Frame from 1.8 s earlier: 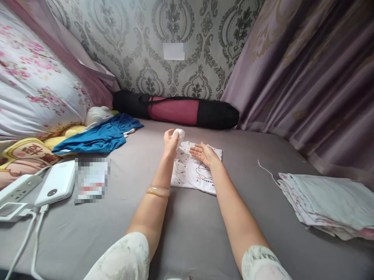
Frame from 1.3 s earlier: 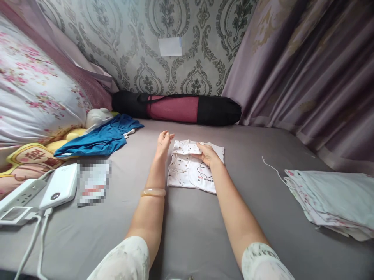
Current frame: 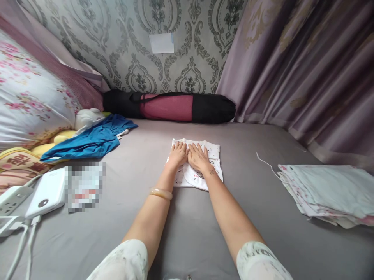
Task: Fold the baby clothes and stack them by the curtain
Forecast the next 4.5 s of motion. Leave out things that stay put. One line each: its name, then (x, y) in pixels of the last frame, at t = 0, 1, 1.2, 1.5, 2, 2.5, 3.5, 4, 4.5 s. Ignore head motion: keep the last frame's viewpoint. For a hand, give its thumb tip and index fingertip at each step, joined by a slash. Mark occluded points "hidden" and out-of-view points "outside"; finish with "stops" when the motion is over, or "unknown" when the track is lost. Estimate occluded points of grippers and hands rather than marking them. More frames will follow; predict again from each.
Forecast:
left hand: (187, 149)/(186, 144) (185, 147)/(181, 142) (184, 147)/(179, 142) (184, 147)/(178, 142) (190, 150)/(192, 144) (191, 149)/(191, 143) (189, 174)/(188, 162) (186, 200)/(188, 181) (174, 190)/(179, 182)
right hand: (190, 152)/(189, 144) (196, 149)/(198, 143) (203, 147)/(209, 142) (203, 147)/(210, 144) (198, 151)/(196, 144) (195, 152)/(193, 144) unknown

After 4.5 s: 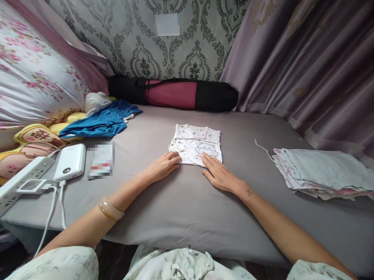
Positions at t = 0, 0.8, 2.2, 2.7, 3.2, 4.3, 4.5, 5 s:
white patterned baby shirt: (196, 145) (196, 146) (198, 136) (199, 133) stops
left hand: (179, 165)/(183, 160) (172, 158)/(176, 158) (176, 130)/(179, 129) (178, 126)/(181, 123) (179, 125)/(180, 126) (194, 133)/(194, 129) (194, 133)/(194, 128) (186, 131)/(184, 126)
right hand: (204, 171)/(199, 158) (224, 167)/(211, 158) (220, 135)/(218, 132) (220, 130)/(217, 128) (218, 130)/(218, 130) (196, 135)/(194, 129) (197, 135)/(194, 129) (203, 134)/(206, 128)

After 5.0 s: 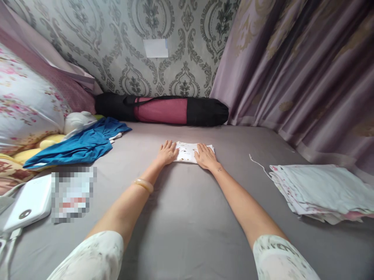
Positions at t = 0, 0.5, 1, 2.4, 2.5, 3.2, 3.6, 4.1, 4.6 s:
left hand: (178, 149)/(176, 143) (176, 150)/(173, 143) (180, 150)/(177, 144) (187, 151)/(188, 146) (187, 152)/(188, 147) (173, 152)/(174, 147) (173, 152)/(174, 147) (166, 150)/(167, 143) (164, 147)/(165, 142)
right hand: (196, 152)/(198, 145) (202, 153)/(205, 146) (200, 152)/(204, 145) (189, 151)/(189, 145) (189, 152)/(188, 146) (182, 150)/(183, 143) (181, 151)/(182, 145) (175, 150)/(177, 143) (170, 148)/(173, 141)

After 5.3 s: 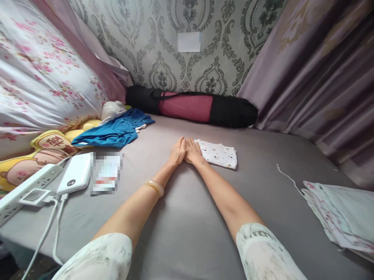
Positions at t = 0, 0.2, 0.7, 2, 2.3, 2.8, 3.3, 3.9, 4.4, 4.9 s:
left hand: (184, 140)/(185, 137) (185, 140)/(185, 137) (196, 151)/(198, 145) (196, 154)/(197, 148) (196, 154)/(197, 148) (196, 153)/(197, 147) (195, 143)/(194, 144) (192, 142)/(194, 141) (194, 138)/(195, 138) (191, 135)/(193, 133)
right hand: (185, 147)/(187, 139) (184, 148)/(186, 140) (200, 149)/(200, 142) (213, 151)/(214, 145) (215, 153)/(217, 146) (222, 150)/(226, 144) (225, 151)/(226, 150) (230, 150)/(228, 147) (233, 150)/(231, 148) (245, 150)/(240, 148)

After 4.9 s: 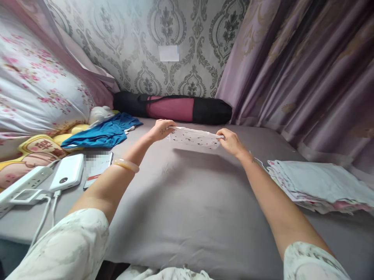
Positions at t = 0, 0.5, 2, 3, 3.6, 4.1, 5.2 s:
white patterned baby shirt: (195, 139) (192, 162) stops
left hand: (174, 129)/(176, 129) (166, 165)/(174, 166) (188, 161)/(187, 153) (181, 158)/(180, 151) (186, 158)/(185, 150) (189, 162)/(188, 153) (169, 153)/(173, 151)
right hand: (219, 138)/(216, 137) (218, 168)/(212, 170) (197, 161)/(198, 153) (203, 160)/(205, 154) (199, 158)/(201, 151) (196, 161)/(198, 154) (184, 156)/(187, 149)

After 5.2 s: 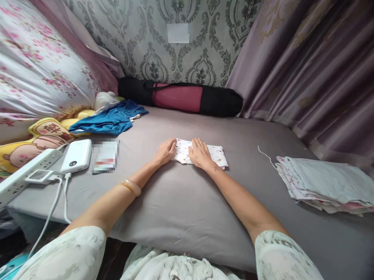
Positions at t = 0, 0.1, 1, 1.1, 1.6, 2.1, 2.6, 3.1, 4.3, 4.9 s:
left hand: (176, 143)/(179, 141) (175, 144)/(179, 142) (171, 144)/(174, 140) (170, 145)/(174, 140) (169, 139)/(173, 139) (171, 139)/(173, 137) (184, 153)/(186, 146) unknown
right hand: (191, 147)/(193, 140) (189, 148)/(193, 141) (179, 146)/(184, 140) (179, 146)/(184, 140) (172, 145)/(175, 138) (175, 143)/(177, 136) (189, 151)/(190, 143) (198, 149)/(200, 141) (208, 154)/(211, 147) (224, 150)/(221, 149)

